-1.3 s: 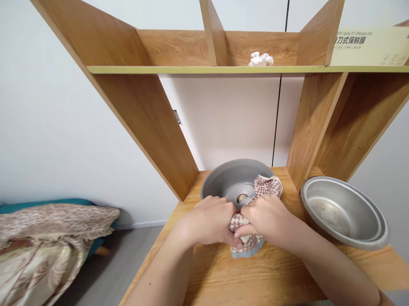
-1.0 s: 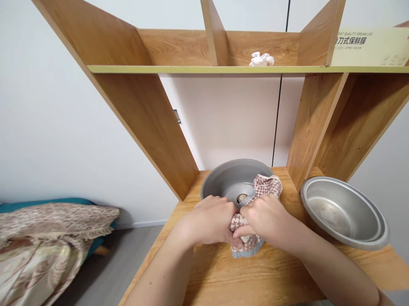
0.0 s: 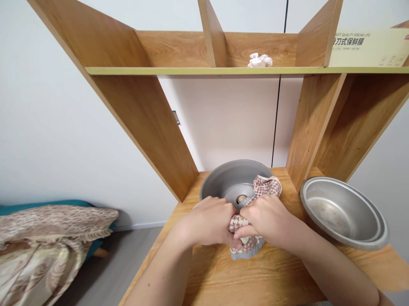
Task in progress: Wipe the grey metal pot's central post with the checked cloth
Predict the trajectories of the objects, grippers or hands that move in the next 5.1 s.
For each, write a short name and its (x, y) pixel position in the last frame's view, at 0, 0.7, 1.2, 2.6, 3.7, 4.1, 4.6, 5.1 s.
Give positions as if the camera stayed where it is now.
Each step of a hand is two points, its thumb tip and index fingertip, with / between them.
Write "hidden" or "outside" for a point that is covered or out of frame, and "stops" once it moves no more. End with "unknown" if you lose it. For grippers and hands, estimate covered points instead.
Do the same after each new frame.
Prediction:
left hand: (244, 249)/(226, 236) (241, 250)/(224, 235) (244, 249)/(227, 235) (242, 250)/(227, 235) (240, 248)/(227, 235) (239, 244)/(226, 234) (235, 237)/(224, 235) (235, 236)/(224, 234)

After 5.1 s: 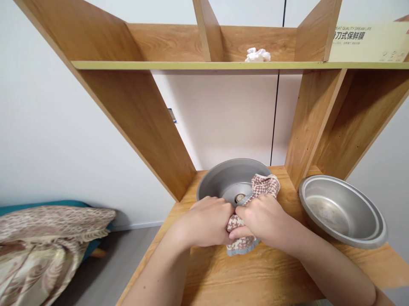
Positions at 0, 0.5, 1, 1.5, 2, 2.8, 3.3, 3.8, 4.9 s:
left hand: (233, 236)/(221, 234) (232, 236)/(222, 234) (231, 235)/(222, 234) (229, 236)/(221, 233) (226, 236)/(221, 234) (225, 239)/(218, 231) (227, 240)/(218, 233) (229, 241)/(218, 233) (236, 237)/(228, 230)
right hand: (228, 240)/(245, 220) (226, 239)/(244, 219) (225, 240)/(243, 219) (223, 241)/(243, 220) (219, 248)/(241, 220) (208, 250)/(236, 219) (212, 249)/(236, 219) (215, 252)/(237, 221) (226, 239)/(249, 225)

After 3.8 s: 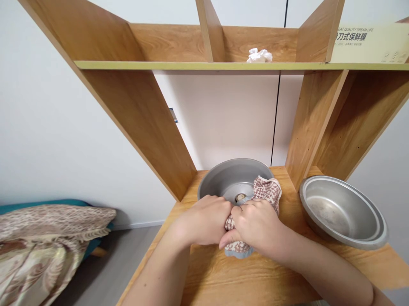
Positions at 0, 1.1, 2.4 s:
left hand: (230, 241)/(219, 233) (236, 237)/(229, 230) (235, 238)/(229, 229)
right hand: (216, 252)/(238, 221) (227, 239)/(250, 225) (225, 239)/(247, 221)

